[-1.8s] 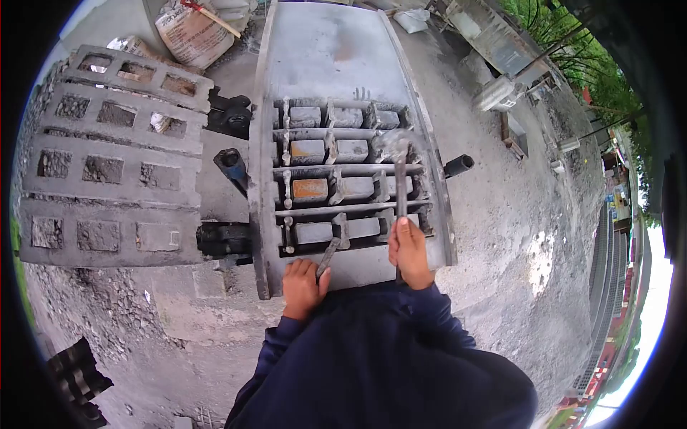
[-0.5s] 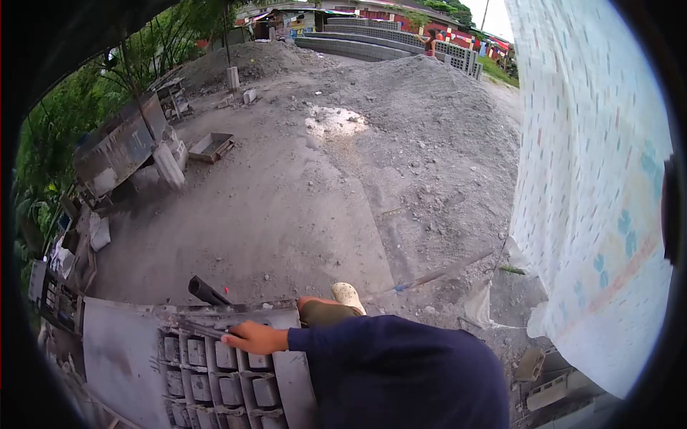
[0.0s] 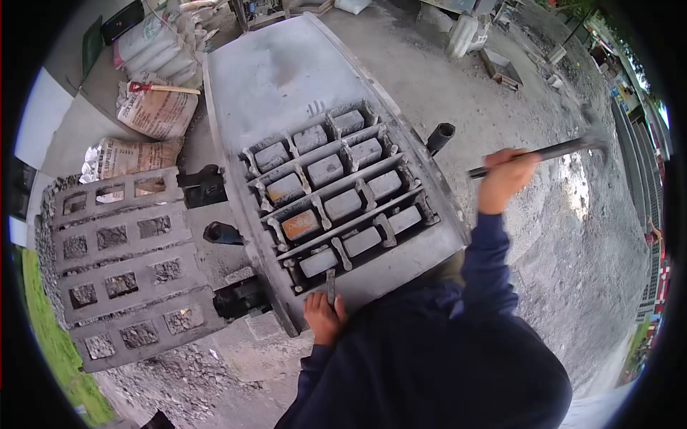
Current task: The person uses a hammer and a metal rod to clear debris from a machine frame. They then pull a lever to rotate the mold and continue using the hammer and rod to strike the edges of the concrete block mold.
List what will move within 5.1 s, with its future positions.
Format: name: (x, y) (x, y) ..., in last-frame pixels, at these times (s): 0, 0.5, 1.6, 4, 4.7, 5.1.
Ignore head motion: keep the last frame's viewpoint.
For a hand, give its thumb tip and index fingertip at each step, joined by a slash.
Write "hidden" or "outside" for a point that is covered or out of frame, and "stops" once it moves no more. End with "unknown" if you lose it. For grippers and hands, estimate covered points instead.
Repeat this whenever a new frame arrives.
claw hammer with dark handle: (547, 152) (551, 139) (355, 212) (339, 225) (335, 113) (241, 139)
thin flat metal rod: (331, 290) (331, 289) (336, 305) (346, 307) (345, 305) (340, 306)
left hand: (337, 296)/(329, 299) (337, 297)/(330, 300) (340, 304)/(331, 307) stops
right hand: (536, 156)/(509, 156) (557, 145)/(536, 156) (403, 178)/(382, 194) (352, 234)/(366, 246) (326, 167)/(326, 156) (263, 168)/(285, 179)

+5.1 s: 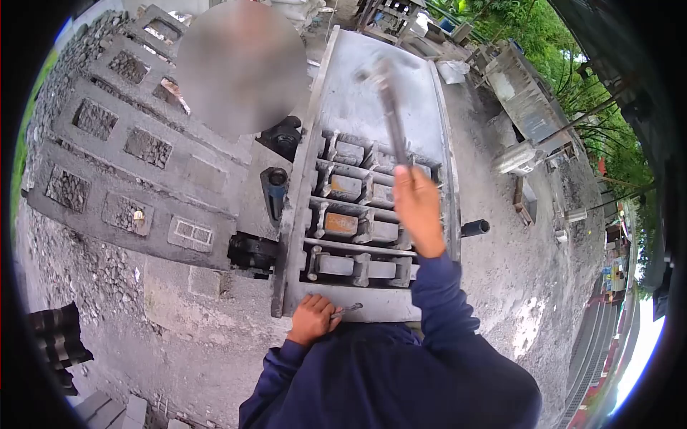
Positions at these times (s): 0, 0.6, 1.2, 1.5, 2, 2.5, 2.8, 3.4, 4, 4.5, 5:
claw hammer with dark handle: (396, 134) (416, 160) (596, 160) (412, 187) (546, 158) (442, 193) (561, 217) (508, 226) (416, 274) (611, 271) (431, 264)
thin flat metal rod: (339, 312) (342, 312) (343, 310) (341, 311) (342, 310) (339, 309) (340, 312) (333, 307) (331, 309) (329, 304) (323, 304)
right hand: (402, 169)/(399, 187) (415, 185)/(412, 195) (558, 148)/(533, 149) (411, 202)/(409, 219) (501, 170)/(480, 174) (443, 212)/(433, 229) (533, 218)/(507, 221) (501, 250)/(481, 261) (416, 289)/(410, 304) (582, 263)/(557, 251) (438, 293)/(427, 307)

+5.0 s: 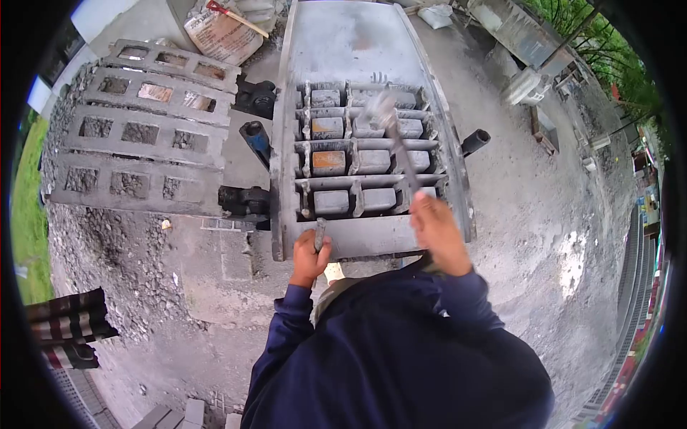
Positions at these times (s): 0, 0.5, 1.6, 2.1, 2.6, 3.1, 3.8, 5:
claw hammer with dark handle: (406, 163) (409, 165) (457, 171) (370, 241) (512, 191) (539, 173) (554, 195) (334, 224)
thin flat metal rod: (319, 238) (320, 240) (319, 238) (262, 257) (255, 254) (266, 253) (264, 253) (258, 306)
left hand: (328, 241)/(322, 247) (328, 243)/(322, 247) (327, 239)/(318, 244) (275, 244)/(276, 258) (259, 249)/(264, 264) (277, 246)/(276, 264) (278, 245)/(274, 262) (260, 292)/(273, 300)
right hand: (422, 193)/(418, 215) (408, 181)/(424, 182) (454, 201)/(441, 221) (379, 267)/(385, 270) (446, 219)/(436, 211) (540, 208)/(499, 209) (550, 226)/(503, 215) (341, 251)/(352, 252)

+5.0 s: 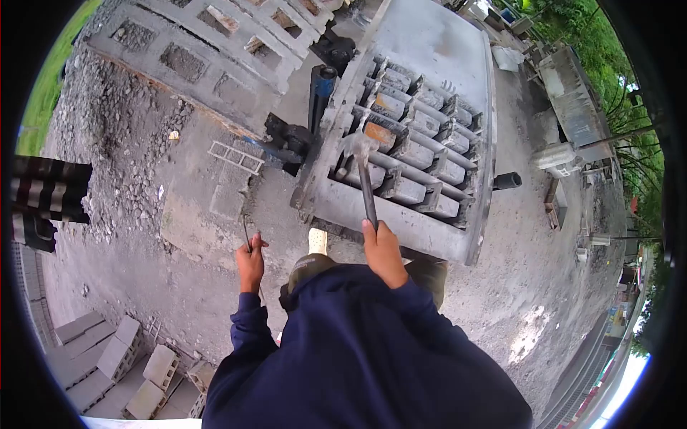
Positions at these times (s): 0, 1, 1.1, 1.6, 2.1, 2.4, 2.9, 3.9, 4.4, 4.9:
claw hammer with dark handle: (367, 195) (495, 117) (576, 148) (404, 180) (378, 217) (447, 173) (383, 180) (502, 80) (375, 155) (530, 133)
thin flat metal rod: (249, 247) (260, 239) (258, 238) (265, 234) (265, 238) (262, 230) (246, 248) (257, 235) (254, 236) (258, 242)
left hand: (258, 233)/(265, 246) (267, 225)/(271, 240) (266, 226)/(270, 241) (273, 228)/(276, 243) (271, 229)/(276, 246) (273, 216)/(278, 235) (255, 232)/(256, 255) (266, 224)/(265, 245) (264, 227)/(264, 246) (266, 231)/(266, 250)
right hand: (365, 223)/(371, 228) (495, 162)/(449, 181) (590, 186)/(513, 149) (414, 210)/(398, 237) (382, 241)/(381, 257) (453, 199)/(428, 220) (382, 199)/(370, 219) (504, 108)/(472, 135) (380, 180)/(375, 205) (472, 127)/(450, 125)

